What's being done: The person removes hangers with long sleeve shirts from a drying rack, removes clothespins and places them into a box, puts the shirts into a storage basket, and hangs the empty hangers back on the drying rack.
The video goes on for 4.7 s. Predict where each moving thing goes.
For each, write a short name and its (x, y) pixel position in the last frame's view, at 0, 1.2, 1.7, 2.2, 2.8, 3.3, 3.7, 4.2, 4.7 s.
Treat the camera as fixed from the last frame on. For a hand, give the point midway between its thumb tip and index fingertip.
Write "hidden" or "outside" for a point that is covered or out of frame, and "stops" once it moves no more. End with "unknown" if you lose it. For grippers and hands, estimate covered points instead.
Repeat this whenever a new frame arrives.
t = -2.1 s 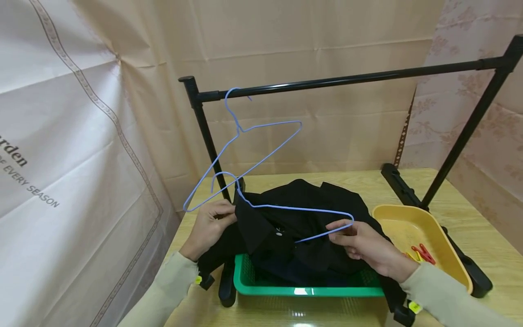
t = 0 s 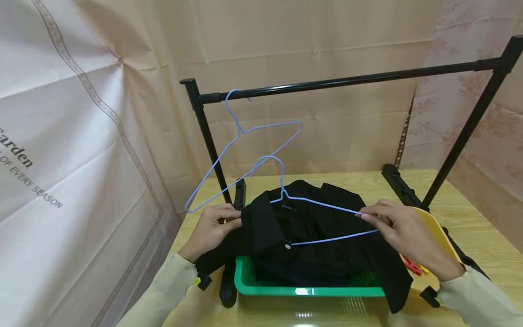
blue wire hanger: (286, 197) (310, 188) (319, 187) (330, 182) (345, 176) (358, 163) (363, 158) (365, 153) (378, 134)
left hand: (245, 220) (243, 221) (242, 219) (242, 220) (255, 229) (266, 243) (268, 249) (268, 252) (257, 242)
right hand: (361, 218) (385, 215) (394, 215) (403, 215) (423, 209) (429, 208) (432, 207) (436, 204) (454, 190)

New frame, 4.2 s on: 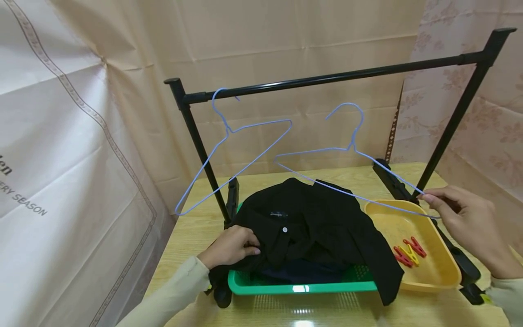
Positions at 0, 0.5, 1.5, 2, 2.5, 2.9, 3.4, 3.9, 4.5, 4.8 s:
blue wire hanger: (353, 150) (364, 131) (392, 106) (393, 111) (393, 115) (391, 115) (385, 113) stops
left hand: (261, 251) (249, 242) (229, 270) (229, 273) (231, 272) (228, 269) (223, 254) (224, 257) (254, 227) (259, 261)
right hand: (425, 198) (441, 183) (467, 162) (466, 164) (468, 169) (445, 189) (384, 243) (384, 251) (345, 220) (331, 253)

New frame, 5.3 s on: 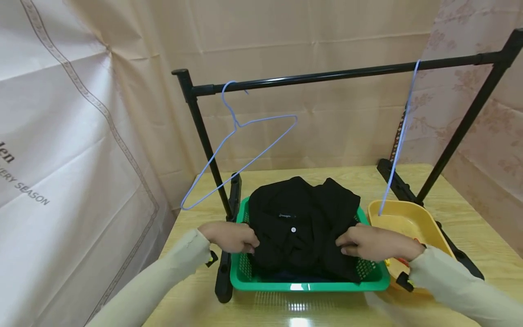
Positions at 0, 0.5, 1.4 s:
left hand: (251, 251) (248, 200) (252, 197)
right hand: (343, 254) (358, 202) (357, 188)

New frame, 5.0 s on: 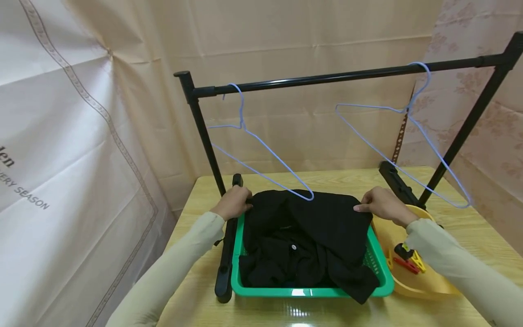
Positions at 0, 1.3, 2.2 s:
right hand: (358, 209) (355, 273) (340, 228)

